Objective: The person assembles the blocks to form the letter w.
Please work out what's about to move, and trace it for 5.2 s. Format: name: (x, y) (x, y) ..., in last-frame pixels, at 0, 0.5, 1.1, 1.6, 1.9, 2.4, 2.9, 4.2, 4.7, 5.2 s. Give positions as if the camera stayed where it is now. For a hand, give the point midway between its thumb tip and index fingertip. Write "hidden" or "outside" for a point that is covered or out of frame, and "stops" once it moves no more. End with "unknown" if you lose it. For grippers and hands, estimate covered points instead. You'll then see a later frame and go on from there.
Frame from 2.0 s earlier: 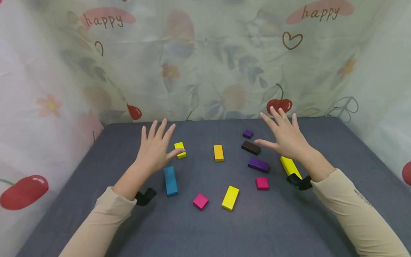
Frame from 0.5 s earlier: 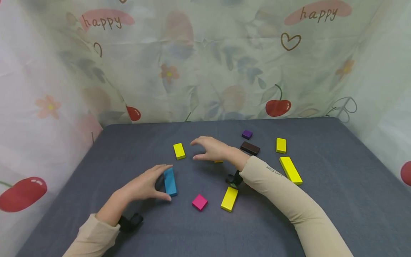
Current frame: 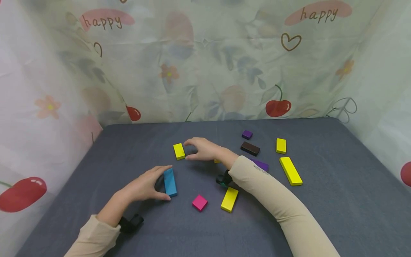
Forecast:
long blue block: (170, 182) (170, 182) (172, 182) (181, 178) (183, 175) stops
left hand: (173, 179) (173, 179) (175, 180) (183, 176) (186, 174) stops

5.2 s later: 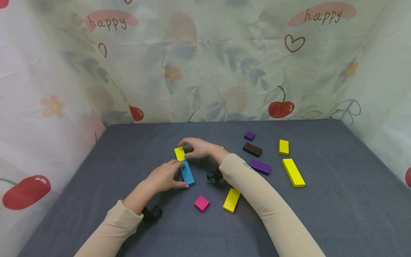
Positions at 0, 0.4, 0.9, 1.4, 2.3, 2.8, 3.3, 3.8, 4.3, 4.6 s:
pink square block: (202, 203) (202, 203) (202, 203) (202, 203) (202, 203) (201, 204) (201, 198) (202, 190) stops
left hand: (188, 173) (188, 173) (186, 165) (186, 165) unknown
right hand: (182, 150) (188, 149) (195, 164) (199, 184) (202, 198) (202, 200) (202, 194) (203, 188) stops

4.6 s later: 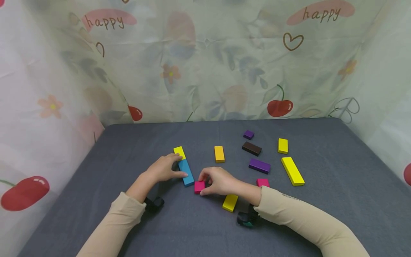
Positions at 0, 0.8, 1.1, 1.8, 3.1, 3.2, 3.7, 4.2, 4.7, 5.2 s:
orange block: (220, 154) (220, 154) (220, 154) (220, 154) (220, 154) (220, 154) (219, 154) (217, 155) (214, 160) (211, 168)
right hand: (200, 186) (200, 186) (200, 185) (205, 179) (219, 152) (219, 152) (219, 153) (217, 153) (214, 158) (211, 166)

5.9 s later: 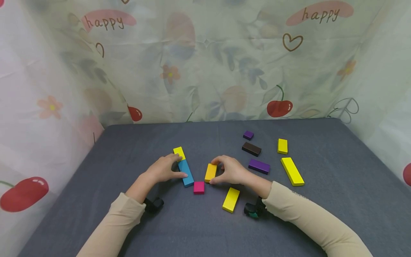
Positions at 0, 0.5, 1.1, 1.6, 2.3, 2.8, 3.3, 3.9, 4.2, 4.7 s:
medium yellow block: (231, 200) (231, 200) (231, 200) (231, 200) (231, 200) (231, 199) (230, 190) (226, 169) (223, 161) (216, 156)
right hand: (210, 171) (210, 173) (210, 173) (214, 169) (224, 188) (225, 196) (225, 188) (222, 167) (219, 158) (213, 153)

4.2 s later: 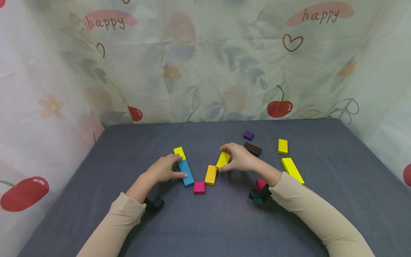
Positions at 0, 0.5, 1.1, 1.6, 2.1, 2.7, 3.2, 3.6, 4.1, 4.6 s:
medium yellow block: (223, 161) (217, 156) stops
right hand: (219, 158) (213, 154) (212, 155) (212, 155) (212, 156) (216, 149) (237, 134) (246, 133) (249, 135) (249, 136)

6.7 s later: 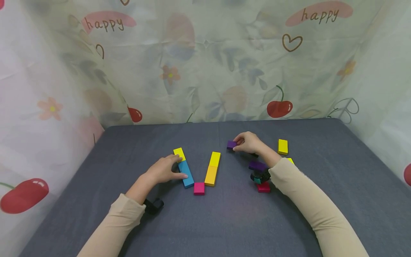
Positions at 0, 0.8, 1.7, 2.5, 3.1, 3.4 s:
small purple square block: (232, 146) (226, 149) stops
right hand: (233, 145) (227, 149) (226, 150) (226, 150) (236, 142) (246, 143)

